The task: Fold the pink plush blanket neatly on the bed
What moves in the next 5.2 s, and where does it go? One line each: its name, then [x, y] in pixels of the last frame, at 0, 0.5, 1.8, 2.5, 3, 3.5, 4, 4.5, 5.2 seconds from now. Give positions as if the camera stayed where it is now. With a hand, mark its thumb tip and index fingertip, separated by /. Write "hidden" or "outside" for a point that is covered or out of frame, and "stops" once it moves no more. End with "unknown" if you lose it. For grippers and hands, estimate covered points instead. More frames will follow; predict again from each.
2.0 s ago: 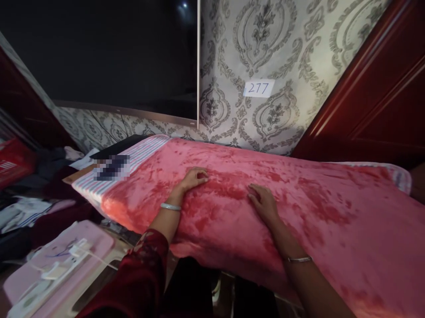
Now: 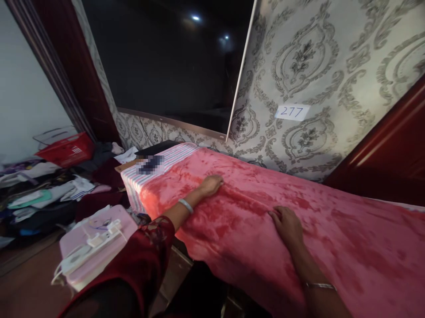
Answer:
pink plush blanket: [256, 221] [259, 221] [258, 219] [259, 217] [264, 217] [260, 212] [261, 209] stops
left hand: [221, 183]/[222, 186] [192, 176]/[195, 177] [190, 171]/[189, 173] [174, 169]/[177, 170] [251, 197]/[252, 195] [252, 192]/[251, 194] [251, 192]/[251, 194] [251, 188]/[250, 189] [249, 188]/[248, 189]
right hand: [270, 210]/[271, 212] [272, 209]/[272, 211] [271, 208]/[272, 211] [269, 205]/[268, 209] [282, 206]/[278, 204] [378, 255]/[373, 245] [389, 247]/[375, 243] [404, 249]/[387, 242] [360, 246]/[365, 244]

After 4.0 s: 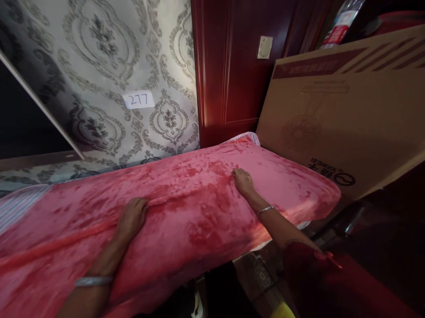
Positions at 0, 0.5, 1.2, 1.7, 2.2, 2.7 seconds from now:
pink plush blanket: [166, 212] [164, 210] [165, 209] [163, 212] [178, 215] [179, 224]
left hand: [147, 205]/[150, 205] [143, 203]/[145, 203] [142, 204]/[144, 203] [141, 203]/[142, 206] [151, 210]/[151, 214] [60, 257]/[73, 249]
right hand: [234, 174]/[231, 175] [237, 171]/[232, 172] [226, 184]/[228, 180] [233, 175]/[235, 178] [236, 178]/[237, 182] [235, 182]/[240, 186]

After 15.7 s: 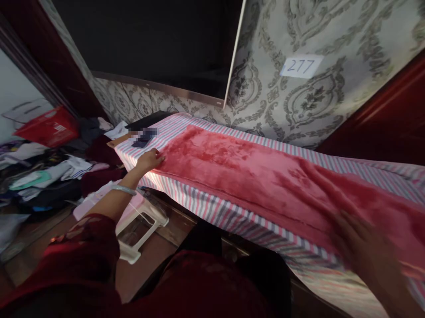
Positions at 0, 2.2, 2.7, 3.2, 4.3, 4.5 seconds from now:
pink plush blanket: [272, 181] [268, 177] [262, 172] [263, 178] [260, 173] [259, 165]
left hand: [164, 158]/[159, 155] [167, 152]/[162, 154] [182, 137]/[176, 138] [190, 131]/[188, 132] [174, 134]/[172, 133] [164, 145]/[162, 144]

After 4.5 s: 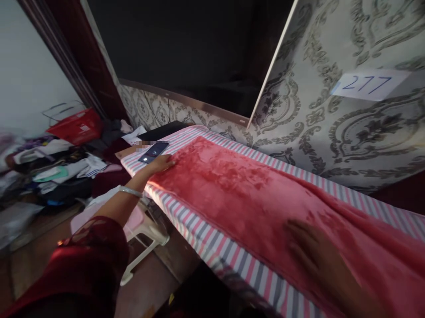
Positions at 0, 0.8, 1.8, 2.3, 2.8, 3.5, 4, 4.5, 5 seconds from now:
pink plush blanket: [292, 212] [301, 229] [271, 202] [277, 205] [268, 201] [273, 207] [288, 215] [292, 202] [293, 207]
left hand: [173, 161]/[172, 159] [157, 169]/[158, 166] [247, 184]/[246, 172] unknown
right hand: [295, 241]/[286, 225] [322, 306]/[294, 276] [309, 288]/[293, 261] [307, 281]/[296, 259] outside/[376, 292] outside outside unknown

